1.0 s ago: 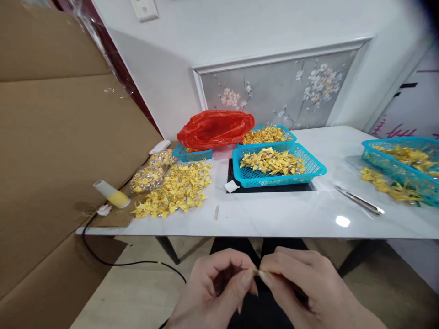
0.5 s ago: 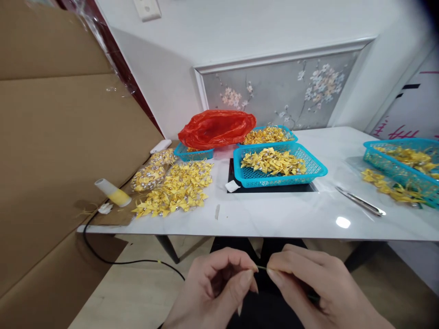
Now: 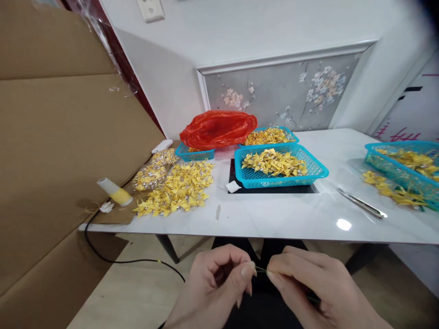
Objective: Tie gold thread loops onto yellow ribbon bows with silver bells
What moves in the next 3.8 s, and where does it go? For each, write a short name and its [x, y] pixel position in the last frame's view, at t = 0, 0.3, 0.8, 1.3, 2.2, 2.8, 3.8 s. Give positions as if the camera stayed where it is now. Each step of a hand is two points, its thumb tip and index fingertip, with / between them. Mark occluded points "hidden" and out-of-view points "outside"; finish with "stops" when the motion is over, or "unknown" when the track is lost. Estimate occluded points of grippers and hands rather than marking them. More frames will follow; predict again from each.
thin gold thread: [261, 270] [259, 268] [256, 266] [243, 272] [242, 284] [243, 281] [245, 281]
left hand: [257, 259]/[252, 284] [253, 257]/[247, 282] [249, 252]/[244, 280] [243, 256]/[237, 283] [236, 280]/[245, 289] [232, 280]/[246, 287] [233, 278]/[244, 297]
right hand: [276, 271]/[273, 289] [273, 268]/[268, 286] [268, 276]/[254, 245] [254, 271]/[245, 282] [256, 275]/[251, 289] [257, 272]/[248, 283] [257, 272]/[250, 284]

